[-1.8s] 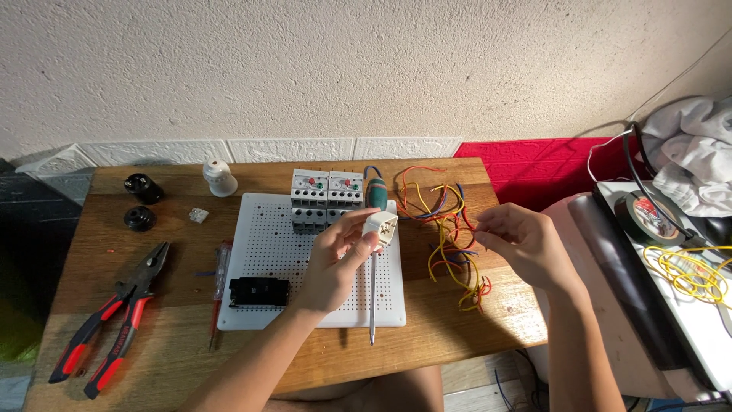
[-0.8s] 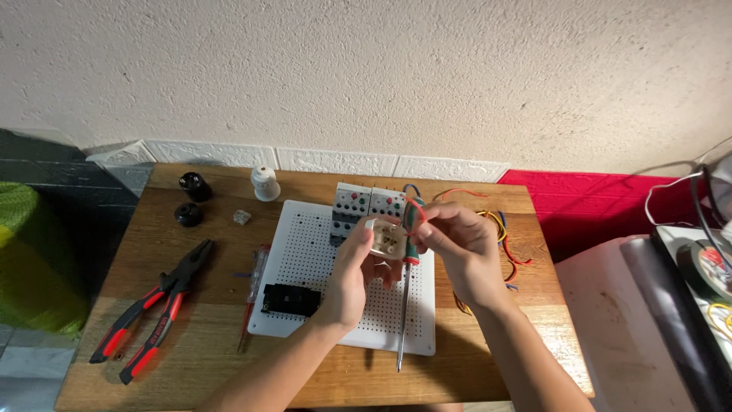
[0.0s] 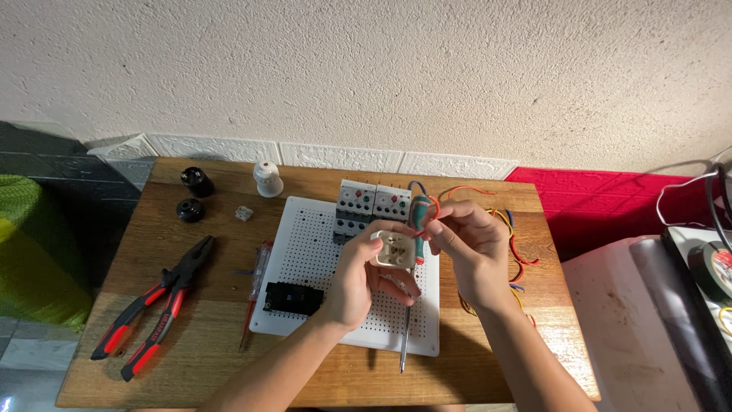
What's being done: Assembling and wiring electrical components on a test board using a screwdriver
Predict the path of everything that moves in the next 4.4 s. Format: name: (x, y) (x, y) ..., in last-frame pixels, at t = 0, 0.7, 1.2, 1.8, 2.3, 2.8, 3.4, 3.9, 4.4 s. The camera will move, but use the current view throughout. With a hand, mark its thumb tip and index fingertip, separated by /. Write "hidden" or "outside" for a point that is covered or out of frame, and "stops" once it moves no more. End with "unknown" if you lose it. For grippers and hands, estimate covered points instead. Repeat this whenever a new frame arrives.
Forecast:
white plastic socket housing: (393, 250) (387, 262) (395, 265) (394, 274) (395, 285) (390, 286) (380, 264) (386, 260) (392, 267)
green-handled screwdriver: (416, 261) (416, 261) (416, 261) (416, 261) (416, 261) (416, 261) (418, 262) (501, 234) (516, 226)
short red wire: (433, 215) (415, 240) (415, 219) (405, 243) (426, 237) (388, 233) (344, 229) hidden hidden
left hand: (379, 242)/(414, 234) (375, 228)/(410, 254) (395, 236)/(411, 253) (414, 247)/(420, 257) (409, 250)/(420, 254) (401, 249)/(415, 263) (372, 233)/(376, 240) (375, 221)/(382, 246) (382, 226)/(385, 251)
right hand: (430, 224)/(432, 216) (411, 235)/(413, 226) (415, 235)/(418, 226) (407, 257)/(405, 248) (452, 226)/(441, 228) (434, 221)/(435, 202) (420, 232)/(427, 188) (538, 201)/(575, 141) (591, 208)/(671, 171)

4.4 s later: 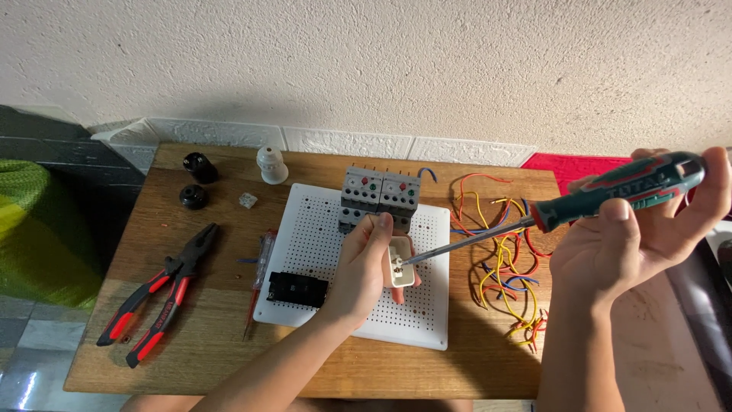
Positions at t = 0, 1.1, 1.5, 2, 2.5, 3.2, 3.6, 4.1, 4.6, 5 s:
green-handled screwdriver: (535, 220) (524, 221) (520, 227) (517, 226) (515, 221) (517, 224) (513, 221) (513, 219) (515, 221) (517, 226)
left hand: (389, 218)/(393, 244) (379, 219)/(385, 243) (369, 215)/(385, 240) stops
right hand: (621, 202)/(718, 161) (608, 212)/(709, 160) (677, 242)/(703, 177) (672, 226)/(693, 150) (655, 214)/(682, 147) (664, 220)/(686, 164) (651, 212)/(681, 151) (638, 203)/(684, 150) (638, 209)/(692, 158) (646, 222)/(678, 158)

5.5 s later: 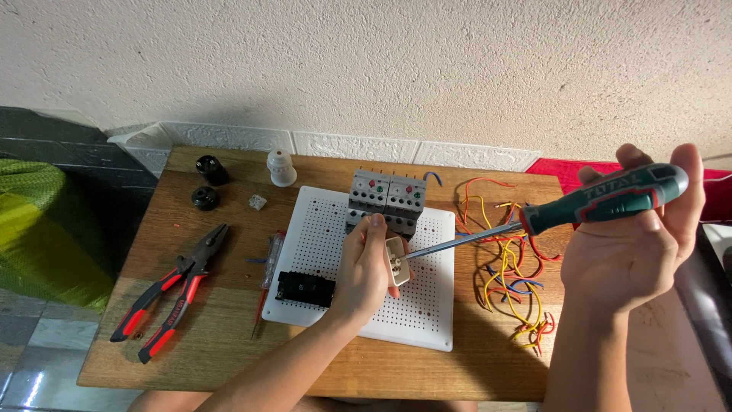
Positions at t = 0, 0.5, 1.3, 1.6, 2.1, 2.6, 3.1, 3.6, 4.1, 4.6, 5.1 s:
white plastic socket housing: (397, 262) (401, 265) (400, 266) (401, 259) (405, 252) (426, 242) (456, 223) (458, 257) (433, 276) (434, 258) (427, 240)
green-handled screwdriver: (523, 223) (536, 234) (476, 259) (481, 263) stops
short red wire: hidden hidden hidden hidden (367, 237) (378, 246) (374, 236) (385, 234) (396, 233) (406, 232) (397, 221)
left hand: (379, 217)/(389, 243) (384, 220)/(405, 247) (381, 218)/(404, 244) (378, 218)/(401, 237) (390, 219)/(392, 240) (409, 253)/(403, 243) (395, 228)/(412, 205) (406, 237)/(425, 257) (418, 260)/(415, 288) (408, 234)/(414, 237) (399, 225)/(401, 224)
right hand: (647, 215)/(685, 153) (616, 169)/(624, 136) (457, 203)/(475, 186) (452, 210)/(461, 197) (393, 274)/(407, 231) (417, 264)/(428, 222) (441, 241)/(461, 202) (445, 284)/(446, 240) (436, 305)/(411, 259) (425, 288)/(417, 241) (420, 257)/(419, 214)

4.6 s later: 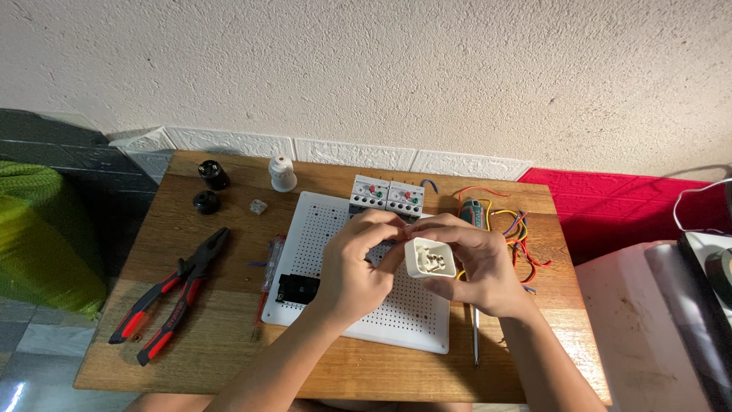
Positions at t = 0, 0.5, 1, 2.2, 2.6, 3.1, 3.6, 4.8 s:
white plastic socket housing: (430, 259) (424, 241) (423, 241) (420, 250) (407, 268) (408, 281) stops
short red wire: (404, 233) (395, 223) (406, 234) hidden (401, 228) (398, 225) (415, 235) (421, 247)
left hand: (405, 236)/(411, 239) (397, 227)/(398, 226) (400, 237)/(405, 237) (397, 238)/(408, 239) (391, 228)/(395, 229) (390, 226)/(394, 227) (404, 238)/(408, 238) (412, 242)/(423, 248)
right hand: (422, 288)/(413, 243) (417, 258)/(415, 217) (418, 253)/(416, 223) (411, 256)/(407, 228) (402, 284)/(398, 253) (406, 296)/(402, 261) (422, 240)/(418, 235) (433, 247)/(426, 254)

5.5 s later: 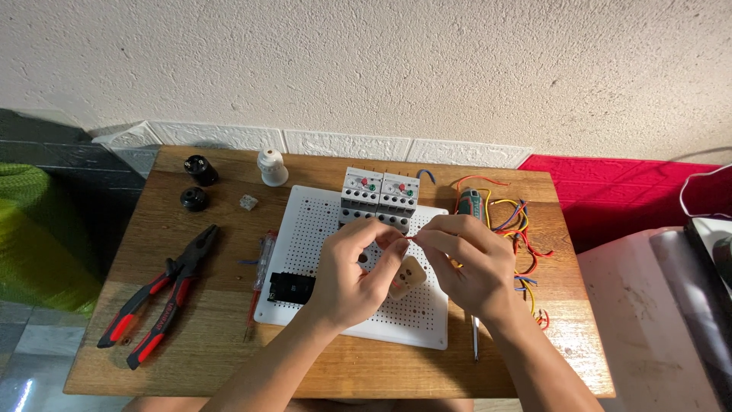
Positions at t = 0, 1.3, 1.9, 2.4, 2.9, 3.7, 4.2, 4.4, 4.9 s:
white plastic socket housing: (406, 277) (406, 277) (416, 260) (417, 251) (414, 251) (410, 250) (410, 253) (409, 253) (413, 247)
left hand: (405, 243)/(409, 248) (394, 233)/(400, 235) (388, 252)/(401, 264) (395, 242)/(409, 254) (391, 240)/(404, 249) (386, 236)/(402, 244) (394, 236)/(397, 232) (395, 237)/(395, 227) (392, 238)/(409, 231)
right hand: (424, 230)/(414, 236) (417, 281)/(412, 253) (418, 276)/(409, 242) (421, 263)/(413, 234) (421, 259)/(413, 235) (413, 262)/(409, 232) (411, 271)/(409, 230) (407, 270)/(404, 230) (408, 265)/(414, 226)

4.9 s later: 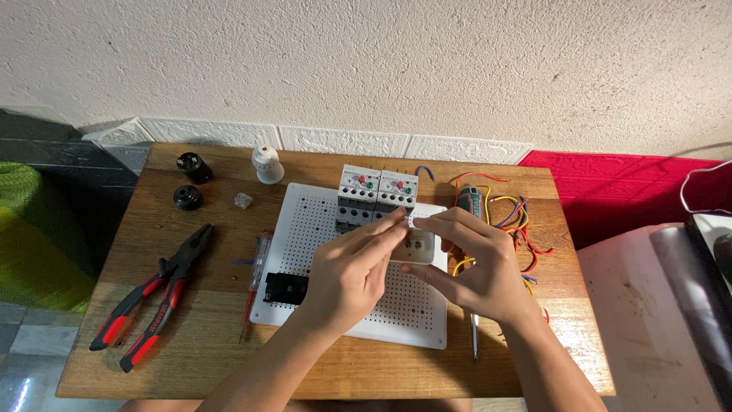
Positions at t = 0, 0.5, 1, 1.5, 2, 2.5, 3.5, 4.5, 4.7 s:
white plastic socket housing: (412, 246) (409, 245) (408, 248) (412, 248) (413, 245) (411, 252) (425, 261) (424, 270) (425, 271)
green-handled screwdriver: (472, 256) (472, 256) (472, 256) (472, 256) (472, 256) (472, 256) (480, 254) (538, 238) (537, 236)
short red wire: (407, 239) (399, 232) (404, 238) (395, 236) (407, 234) (402, 240) (419, 254) hidden hidden
left hand: (389, 236)/(407, 230) (385, 232)/(388, 231) (393, 233)/(398, 237) (401, 262)/(399, 228) (410, 281)/(406, 232) (420, 267)/(411, 214) (426, 278)/(428, 234) (420, 288)/(425, 240) (419, 288)/(426, 243)
right hand: (406, 264)/(413, 224) (409, 260)/(412, 221) (406, 264)/(407, 224) (409, 268)/(416, 222) (409, 267)/(418, 220) (411, 276)/(415, 222) (468, 219)/(479, 185) (620, 214)/(708, 155) (621, 221)/(717, 162)

